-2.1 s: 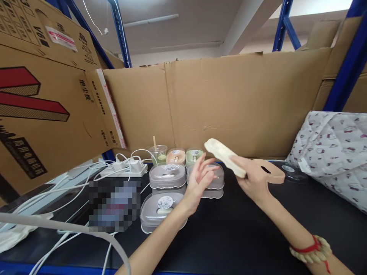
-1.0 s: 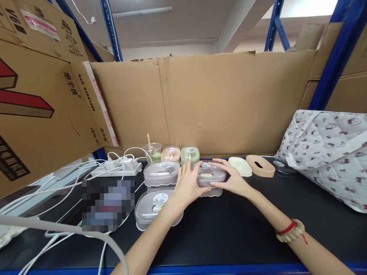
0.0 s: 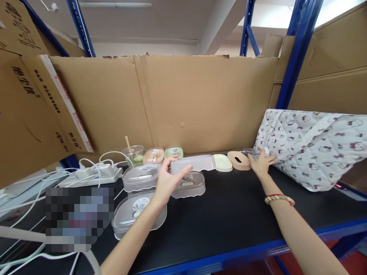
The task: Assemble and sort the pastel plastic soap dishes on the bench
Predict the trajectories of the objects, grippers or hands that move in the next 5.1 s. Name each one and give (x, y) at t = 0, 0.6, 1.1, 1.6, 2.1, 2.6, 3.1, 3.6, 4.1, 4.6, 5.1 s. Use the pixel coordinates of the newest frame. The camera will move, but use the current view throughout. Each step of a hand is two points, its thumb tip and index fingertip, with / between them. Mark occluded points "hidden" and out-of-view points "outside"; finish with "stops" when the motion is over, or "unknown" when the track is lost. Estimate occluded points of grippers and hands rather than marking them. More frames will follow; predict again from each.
grey slotted soap dish insert: (194, 163) (192, 164) (192, 166) (194, 171) (200, 157) (234, 152) (230, 155) (227, 153) (229, 154) (232, 154) (232, 154)
left hand: (189, 166)/(178, 166) (190, 166)/(178, 167) (194, 171)/(182, 167) (197, 174)/(181, 156) (194, 169)/(180, 158) (191, 166)/(177, 158) stops
right hand: (247, 153)/(254, 149) (245, 155)/(247, 153) (236, 147)/(236, 146) (205, 173)/(192, 165) (214, 155)/(198, 159) (225, 156)/(232, 155) (225, 162)/(229, 160) (226, 157)/(229, 156) (223, 162)/(228, 157) (228, 160)/(232, 157) (231, 159)/(235, 160)

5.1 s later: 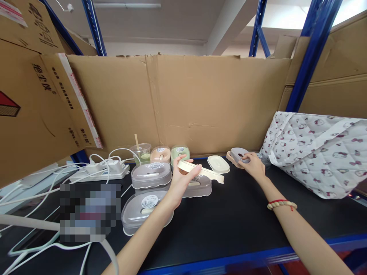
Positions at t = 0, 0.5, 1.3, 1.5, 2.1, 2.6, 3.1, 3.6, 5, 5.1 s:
cream soap dish base: (201, 171) (202, 172) (202, 173) (204, 174) (202, 171) (224, 156) (223, 159) stops
clear soap dish lid: (198, 183) (198, 183) (198, 183) (198, 183) (198, 183) (195, 180) (212, 188) (207, 182) (259, 157) (259, 157)
grey slotted soap dish insert: (198, 190) (198, 190) (198, 190) (198, 190) (198, 190) (200, 189) (214, 198) (208, 190) (220, 192) (220, 192)
left hand: (199, 165)/(184, 157) (200, 166)/(186, 157) (201, 167)/(187, 158) (201, 167)/(189, 159) (197, 162)/(187, 161) (203, 194)/(202, 175) (213, 213)/(219, 186) (213, 201)/(204, 175) (222, 211)/(205, 177) (221, 209)/(205, 176)
right hand: (239, 161)/(242, 162) (238, 157)/(240, 157) (223, 162)/(221, 156) (215, 171)/(213, 166) (211, 183)/(207, 164) (226, 161)/(216, 156) (217, 166)/(214, 160) (210, 196)/(199, 173) (256, 155)/(254, 154) (256, 153)/(253, 153)

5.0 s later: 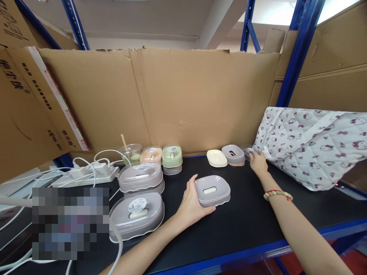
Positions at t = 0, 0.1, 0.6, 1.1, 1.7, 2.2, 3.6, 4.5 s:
grey slotted soap dish insert: (212, 191) (212, 191) (201, 180) (202, 177) (237, 145) (248, 140) (234, 149) (234, 149)
cream soap dish base: hidden hidden hidden hidden (206, 183) (211, 184) (213, 142) (218, 153)
left hand: (213, 210)/(197, 176) (213, 208)/(197, 175) (203, 182)/(185, 170) (201, 180)/(183, 170) (203, 184)/(194, 174) (206, 188)/(197, 177) (187, 176)/(188, 171) (208, 201)/(212, 193)
right hand: (248, 151)/(246, 151) (248, 149)/(245, 149) (208, 190)/(196, 180) (207, 176)/(209, 181) (228, 149)/(237, 146) (238, 143)/(246, 146) (218, 151)/(221, 150) (225, 161)/(221, 161)

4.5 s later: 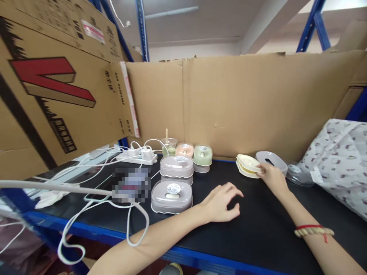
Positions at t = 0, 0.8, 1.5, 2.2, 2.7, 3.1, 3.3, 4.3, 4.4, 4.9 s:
clear soap dish lid: (172, 191) (178, 194) (234, 182) (231, 182) (232, 182) (233, 180) (234, 180) (229, 177) (230, 176) (303, 161)
grey slotted soap dish insert: (172, 202) (180, 207) (235, 191) (231, 192) (231, 192) (232, 189) (233, 189) (229, 189) (230, 188) (237, 191)
left hand: (238, 206)/(243, 199) (179, 202)/(173, 192) (231, 199)/(229, 177) (231, 202)/(216, 168) (229, 198)/(217, 170) (228, 194)/(218, 169) (228, 195)/(218, 169) (228, 197)/(212, 164) (229, 197)/(212, 163) (235, 201)/(226, 178)
right hand: (259, 172)/(254, 171) (252, 170)/(246, 168) (231, 193)/(225, 172) (229, 185)/(225, 174) (227, 186)/(226, 173) (230, 184)/(226, 171) (231, 184)/(227, 171) (226, 185)/(223, 171) (227, 185)/(223, 169) (292, 159)/(299, 154)

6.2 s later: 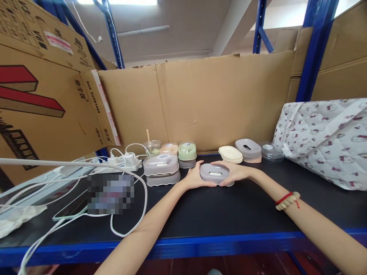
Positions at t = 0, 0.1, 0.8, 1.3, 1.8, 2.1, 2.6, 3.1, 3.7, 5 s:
grey slotted soap dish insert: (215, 173) (215, 174) (222, 152) (240, 141) (248, 145) stops
cream soap dish base: hidden hidden (221, 178) (230, 182) (230, 181) (220, 170) (218, 147) (227, 147) stops
left hand: (216, 187)/(202, 161) (216, 187)/(202, 162) (216, 186)/(201, 158) (222, 190)/(219, 176) (222, 191)/(219, 178) (214, 174)/(210, 173) (200, 160)/(202, 161) (208, 168)/(206, 164) (210, 171)/(208, 166) (184, 159)/(175, 152)
right hand: (219, 186)/(210, 165) (220, 185)/(211, 168) (221, 157)/(220, 155) (231, 146)/(235, 147) (239, 152)/(244, 148) (227, 151)/(226, 150) (229, 148)/(224, 145) (227, 154)/(218, 153) (224, 157)/(224, 153) (229, 157)/(226, 152)

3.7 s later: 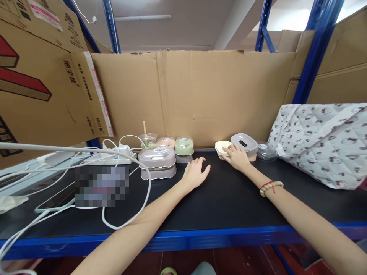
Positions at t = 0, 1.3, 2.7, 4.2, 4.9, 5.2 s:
grey soap dish with clear lid: (157, 157) (159, 160) (199, 158) (212, 146) (208, 149) (207, 149)
left hand: (207, 166)/(205, 162) (182, 153)/(173, 146) (210, 164)/(214, 157) (195, 166)/(195, 158) (207, 149)/(198, 148) (204, 149)/(199, 150)
right hand: (221, 154)/(221, 150) (225, 154)/(223, 149) (204, 167)/(204, 149) (214, 147)/(217, 145) (219, 149)/(212, 147) (219, 147)/(208, 151)

